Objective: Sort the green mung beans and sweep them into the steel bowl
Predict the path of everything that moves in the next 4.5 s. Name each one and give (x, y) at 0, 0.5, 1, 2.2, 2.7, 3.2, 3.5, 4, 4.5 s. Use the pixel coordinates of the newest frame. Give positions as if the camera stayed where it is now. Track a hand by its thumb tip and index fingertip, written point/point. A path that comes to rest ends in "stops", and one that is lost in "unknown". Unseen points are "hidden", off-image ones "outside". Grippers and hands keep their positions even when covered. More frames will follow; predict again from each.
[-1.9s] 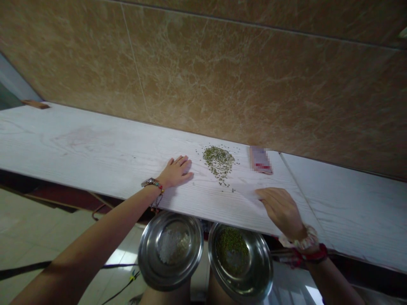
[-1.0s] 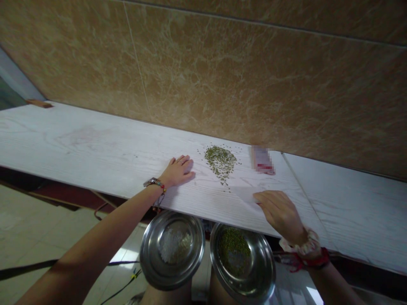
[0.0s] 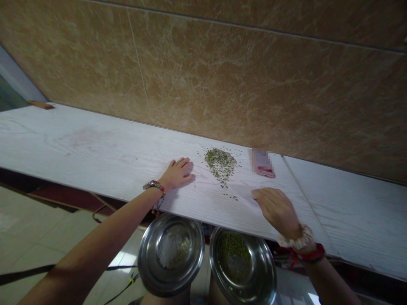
translucent plastic scraper card: (243, 193) (239, 191) (240, 193) (239, 189) (234, 188) (234, 192) (238, 196) (240, 203) (243, 199)
left hand: (193, 176)/(193, 166) (192, 175)/(192, 166) (192, 176)/(193, 167) (192, 176)/(192, 166) (193, 176)/(192, 167) (192, 175)/(193, 167) (192, 175)/(193, 167) (198, 191)/(205, 182) (199, 192)/(207, 185)
right hand: (257, 197)/(249, 196) (253, 194)/(245, 195) (256, 197)/(246, 197) (253, 193)/(246, 193) (247, 192)/(240, 192) (247, 193)/(239, 193) (255, 197)/(246, 197) (255, 202)/(246, 204) (255, 202)/(247, 201)

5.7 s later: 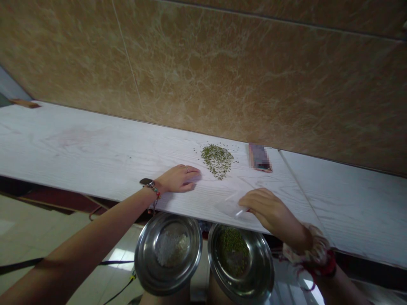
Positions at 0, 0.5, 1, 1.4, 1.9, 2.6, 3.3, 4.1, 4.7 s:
translucent plastic scraper card: (231, 206) (248, 195) (241, 201) (238, 201) (232, 206) (237, 201) (238, 233) (240, 179) (234, 176)
left hand: (193, 185)/(199, 178) (193, 184)/(199, 177) (193, 184)/(199, 178) (193, 184)/(199, 178) (193, 184)/(199, 178) (194, 184)/(199, 178) (194, 191)/(204, 190) (195, 186)/(203, 176) (194, 185)/(201, 176)
right hand: (246, 205)/(237, 209) (260, 199)/(254, 197) (253, 206)/(247, 204) (248, 204)/(242, 204) (245, 204)/(237, 203) (254, 197)/(245, 199) (258, 236)/(249, 241) (251, 181)/(246, 179) (242, 176)/(237, 175)

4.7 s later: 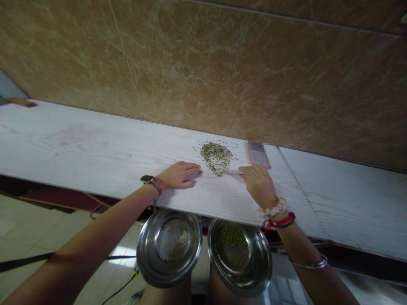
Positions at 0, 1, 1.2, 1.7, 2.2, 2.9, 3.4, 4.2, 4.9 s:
translucent plastic scraper card: (233, 173) (234, 176) (236, 177) (241, 179) (241, 178) (237, 178) (236, 180) (237, 180) (240, 189)
right hand: (241, 173)/(236, 172) (244, 175)/(238, 174) (246, 177)/(240, 175) (251, 179)/(245, 177) (252, 179)/(246, 178) (247, 177)/(241, 177) (248, 179)/(243, 180) (248, 178)/(242, 178) (252, 188)/(247, 189)

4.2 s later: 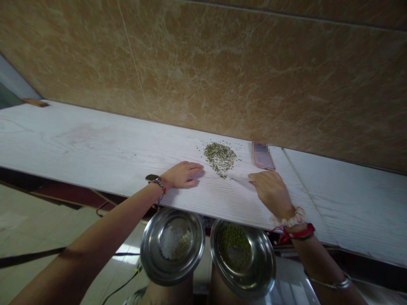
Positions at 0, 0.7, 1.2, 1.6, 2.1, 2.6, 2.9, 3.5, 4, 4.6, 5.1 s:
translucent plastic scraper card: (241, 180) (244, 190) (247, 191) (247, 190) (251, 197) (248, 222) (253, 217) (244, 163) (239, 168) (240, 173) (247, 179)
left hand: (197, 181)/(202, 173) (197, 181)/(203, 173) (197, 181)/(203, 173) (197, 181)/(203, 173) (197, 181)/(203, 173) (199, 187)/(208, 183) (199, 184)/(208, 175) (194, 166)/(194, 156) (185, 161)/(185, 157) (181, 160)/(185, 157) (186, 164)/(189, 160)
right hand: (252, 179)/(246, 179) (256, 189)/(251, 190) (259, 193)/(253, 192) (262, 194)/(252, 193) (264, 198)/(256, 198) (266, 228)/(259, 232) (269, 222)/(262, 224) (255, 164)/(249, 161) (250, 168)/(243, 169) (253, 172)/(246, 175) (262, 180)/(252, 180)

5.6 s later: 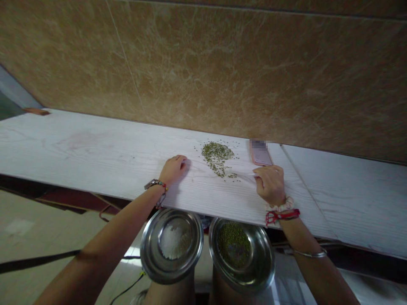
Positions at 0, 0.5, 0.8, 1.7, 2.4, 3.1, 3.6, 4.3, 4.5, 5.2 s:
translucent plastic scraper card: (245, 175) (244, 174) (248, 175) (248, 183) (252, 191) (254, 191) (248, 192) (262, 193) (259, 199) (243, 205)
left hand: (182, 165)/(186, 161) (181, 164)/(183, 159) (181, 164)/(183, 159) (194, 178)/(201, 171) (197, 181)/(202, 173) (197, 180)/(201, 178) stops
right hand: (257, 175)/(250, 175) (257, 175)/(249, 173) (260, 176)/(253, 174) (261, 185)/(252, 183) (269, 192)/(259, 191) (268, 191)/(259, 189) (264, 192)/(255, 192) (275, 196)/(268, 192) (271, 201)/(265, 199) (256, 207)/(248, 207)

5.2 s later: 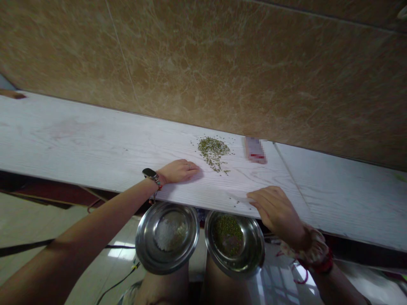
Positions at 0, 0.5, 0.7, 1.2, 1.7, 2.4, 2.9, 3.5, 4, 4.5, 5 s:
translucent plastic scraper card: (240, 197) (260, 197) (253, 201) (236, 211) (240, 173) (243, 174) (241, 179) (241, 186) (246, 186) (244, 186) (249, 195)
left hand: (193, 175)/(197, 175) (193, 175)/(197, 176) (193, 176)/(197, 176) (192, 176)/(197, 176) (193, 173)/(198, 167) stops
right hand: (252, 200)/(244, 199) (270, 198)/(265, 197) (264, 205)/(260, 205) (248, 216)/(244, 217) (249, 174)/(245, 172) (253, 175)/(248, 173) (252, 178)/(246, 179) (254, 188)/(245, 187) (260, 188)/(251, 188) (258, 189)/(250, 189) (268, 199)/(255, 198)

